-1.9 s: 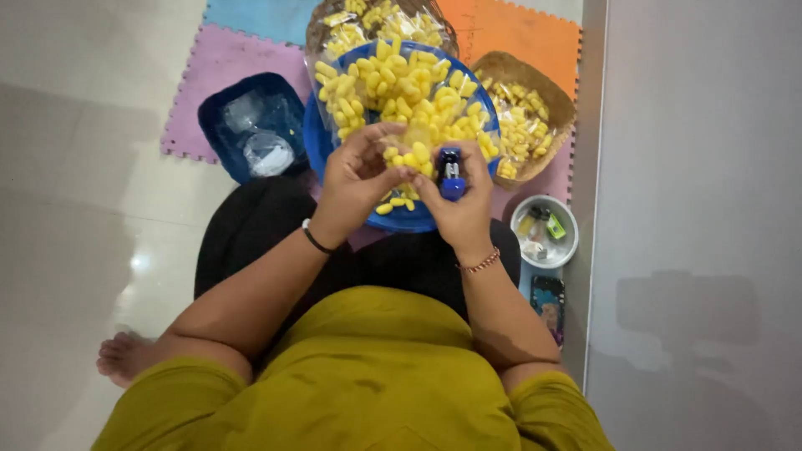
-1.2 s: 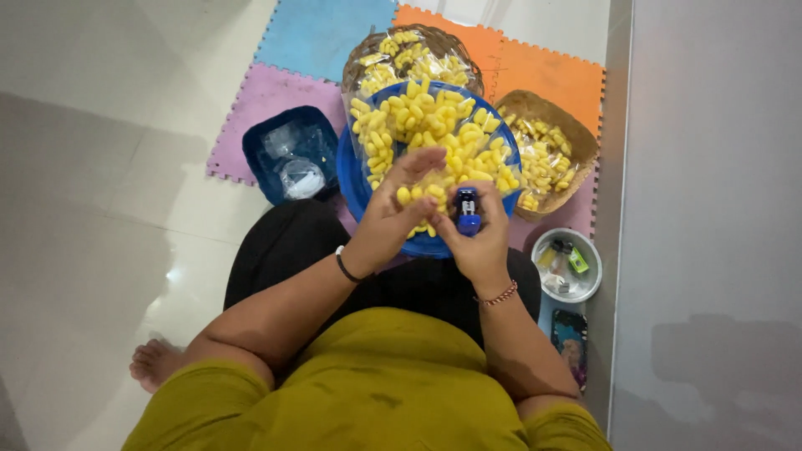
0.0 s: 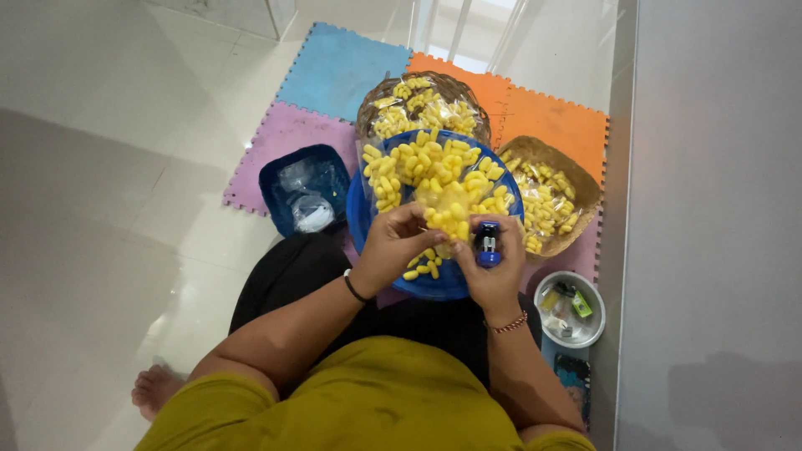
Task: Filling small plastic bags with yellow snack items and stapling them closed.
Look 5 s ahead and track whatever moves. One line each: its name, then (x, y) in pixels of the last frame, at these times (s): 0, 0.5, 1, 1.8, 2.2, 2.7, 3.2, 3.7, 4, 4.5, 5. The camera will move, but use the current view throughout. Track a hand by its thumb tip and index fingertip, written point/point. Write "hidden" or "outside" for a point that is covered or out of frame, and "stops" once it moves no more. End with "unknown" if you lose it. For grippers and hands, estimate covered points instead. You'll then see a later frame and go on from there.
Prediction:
blue stapler: (489, 244) (485, 244) (490, 246) (486, 244) (453, 257) (474, 246) (473, 250) (475, 249) (463, 255) (467, 253) (472, 252)
small clear bag of yellow snacks: (447, 217) (447, 216) (456, 217) (449, 219) (431, 217) (437, 229) (437, 232) (438, 231) (442, 224) (439, 231) (429, 240)
left hand: (443, 238)/(434, 223) (447, 241)/(433, 225) (447, 241)/(433, 194) (448, 238)/(437, 190) (436, 230)/(422, 178) (440, 238)/(433, 218) (444, 244)/(439, 227) (442, 241)/(437, 222) (453, 254)/(429, 189) (425, 225)/(442, 195) (440, 240)/(446, 197)
right hand: (452, 237)/(475, 223) (448, 242)/(468, 228) (456, 237)/(479, 221) (453, 235)/(476, 224) (427, 247)/(448, 230) (439, 243)/(459, 229) (439, 244)/(458, 234) (441, 244)/(462, 231) (441, 243)/(459, 226) (436, 244)/(457, 228) (439, 249)/(457, 234)

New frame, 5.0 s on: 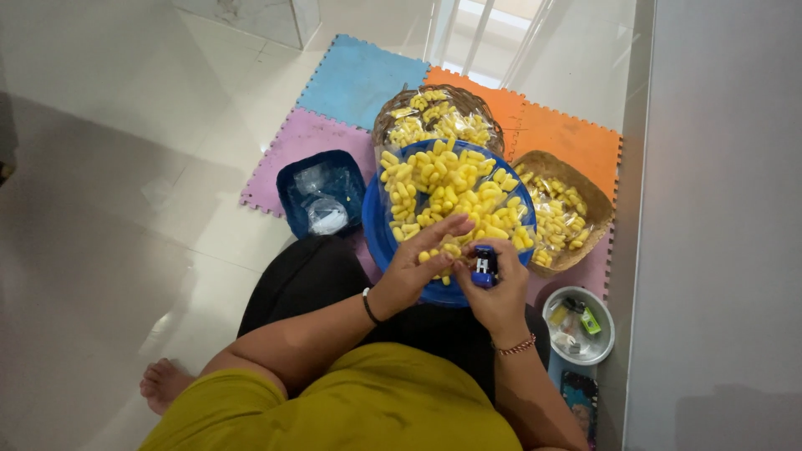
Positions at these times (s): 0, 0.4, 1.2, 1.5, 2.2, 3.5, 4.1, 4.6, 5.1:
blue stapler: (484, 267) (501, 267) (486, 271) (472, 280) (494, 268) (557, 273) (547, 276) (547, 276) (591, 283)
small clear bag of yellow snacks: (442, 253) (463, 237) (448, 250) (452, 245) (456, 244) hidden hidden hidden hidden
left hand: (453, 253)/(460, 212) (467, 267)/(440, 197) (454, 257)/(450, 200) (461, 264)/(434, 201) (455, 257)/(435, 197) (356, 169)/(346, 143) (389, 164)/(378, 148) (373, 144)/(381, 141) (368, 145)/(377, 147)
right hand: (451, 262)/(469, 248) (475, 248)/(496, 241) (450, 264)/(470, 251) (455, 263)/(470, 252) (462, 261)/(481, 250) (553, 248)/(559, 249) (534, 259)/(544, 257) (535, 261)/(545, 260) (571, 262)/(591, 265)

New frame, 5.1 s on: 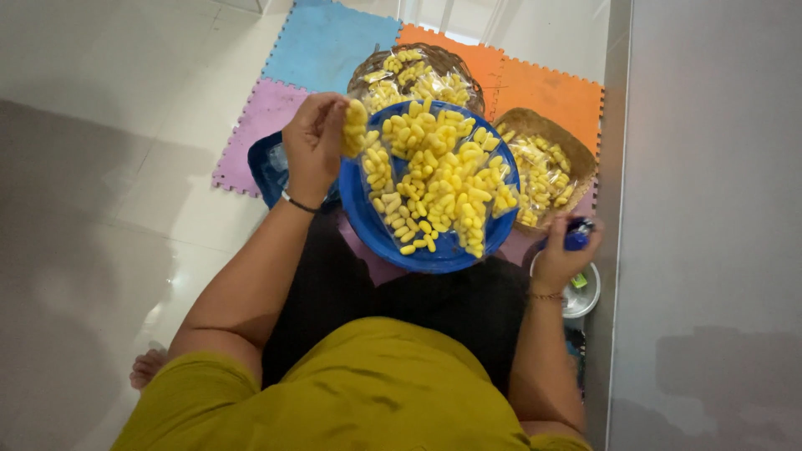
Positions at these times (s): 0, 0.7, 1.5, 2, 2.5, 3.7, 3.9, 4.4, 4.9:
blue stapler: (578, 234) (443, 190) (436, 200) (449, 201) (477, 206) (498, 154) (545, 127) (495, 175) (480, 180)
small clear bag of yellow snacks: (353, 128) (399, 205) (397, 214) (403, 218) (424, 220) (437, 165) (423, 166) (442, 170) (443, 175)
left hand: (335, 100)/(346, 102) (400, 186)/(399, 165) (399, 196)/(399, 188) (407, 199)/(399, 194) (427, 198)/(417, 196) (440, 162)/(437, 152) (434, 154)/(431, 145) (446, 173)/(446, 162) (456, 181)/(458, 172)
right hand: (557, 214)/(578, 216) (416, 189)/(429, 180) (410, 202)/(423, 192) (421, 198)/(438, 189) (438, 200)/(463, 191) (454, 154)/(481, 140) (513, 131)/(536, 114) (484, 205)/(506, 148) (479, 205)/(498, 171)

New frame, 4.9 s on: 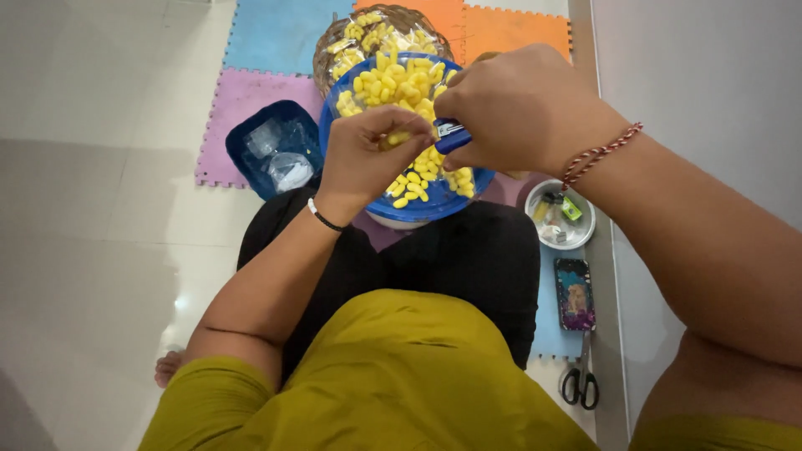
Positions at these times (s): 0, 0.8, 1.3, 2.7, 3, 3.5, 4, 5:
blue stapler: (452, 135) (420, 173) (422, 157) (430, 139) (423, 141) (419, 126) (452, 162) (457, 166)
small clear bag of yellow snacks: (411, 135) (397, 171) (395, 158) (396, 147) (391, 144) (389, 139) (410, 146) (413, 146)
left hand: (427, 141)/(427, 130) (409, 182)/(409, 162) (400, 145)/(403, 139) (410, 144)/(409, 131) (416, 159)/(404, 124) (404, 149)/(401, 118) (414, 170)/(389, 103) (411, 155)/(409, 133)
right hand: (456, 162)/(470, 122) (423, 186)/(433, 163) (422, 175)/(432, 155) (431, 160)/(442, 124) (423, 157)/(429, 123) (409, 150)/(428, 104) (409, 176)/(437, 145) (421, 172)/(446, 150)

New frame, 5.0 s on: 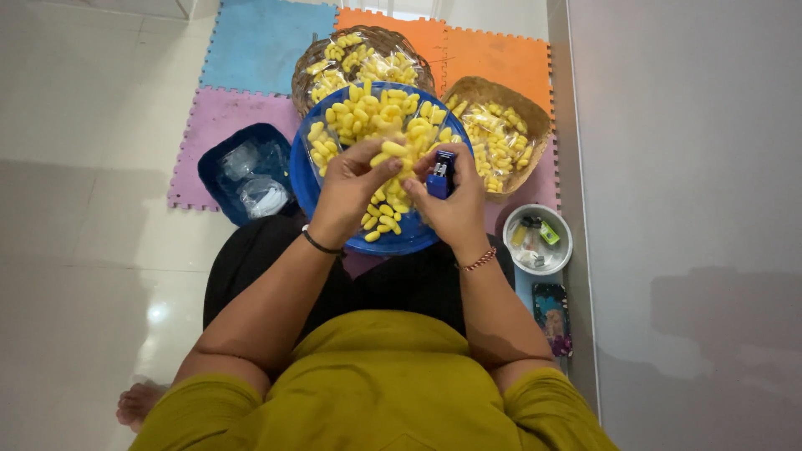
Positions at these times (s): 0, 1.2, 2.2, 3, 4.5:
blue stapler: (441, 174) (521, 134) (541, 149) (395, 157) (397, 184)
small clear bag of yellow snacks: (399, 154) (475, 115) hidden hidden hidden
small clear bag of yellow snacks: (322, 147) (322, 147) (325, 146) (286, 169) (303, 177)
left hand: (396, 163)/(395, 142) (330, 134)/(317, 98) (325, 143)/(318, 144) (340, 162)/(334, 148) (370, 178)/(363, 164)
right hand: (407, 179)/(430, 159) (483, 130)/(509, 120) (515, 144)/(539, 136) (366, 163)/(378, 149) (397, 209)/(409, 168)

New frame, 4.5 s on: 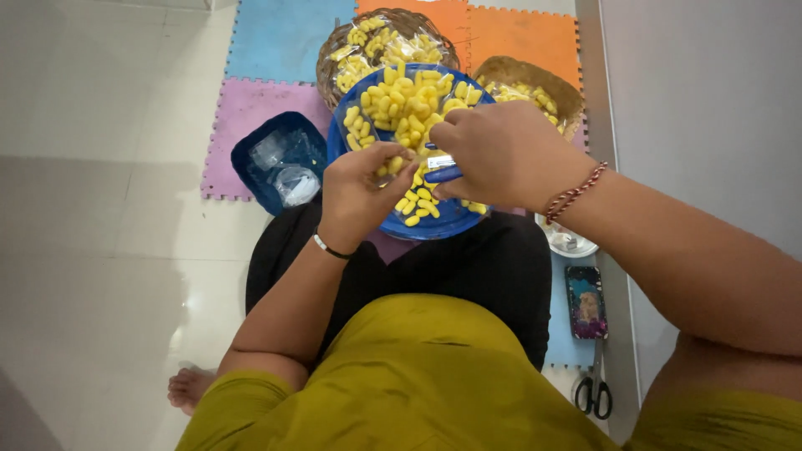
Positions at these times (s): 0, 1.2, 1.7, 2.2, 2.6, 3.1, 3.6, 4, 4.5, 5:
blue stapler: (442, 168) (428, 171) (428, 160) (445, 158) (439, 161) (439, 159) (429, 168) (435, 139) (473, 166) (449, 199)
small clear bag of yellow snacks: (396, 168) (399, 166) (400, 158) (404, 156) (411, 164) (408, 165) (404, 171) (403, 149) (423, 151) (400, 162)
left hand: (417, 163)/(408, 148) (429, 186)/(416, 146) (414, 167)/(411, 142) (414, 159)/(416, 149) (428, 167)/(424, 149) (431, 188)/(426, 139) (432, 184)/(422, 154) (407, 165)/(404, 132) (429, 173)/(405, 138) (409, 179)/(404, 139)
right hand: (444, 193)/(454, 150) (429, 181)/(454, 157) (432, 172)/(449, 154) (448, 185)/(452, 145) (444, 188)/(453, 147) (440, 176)/(447, 147) (438, 177)/(448, 161) (427, 163)/(451, 130) (430, 172)/(452, 155) (414, 200)/(428, 180)

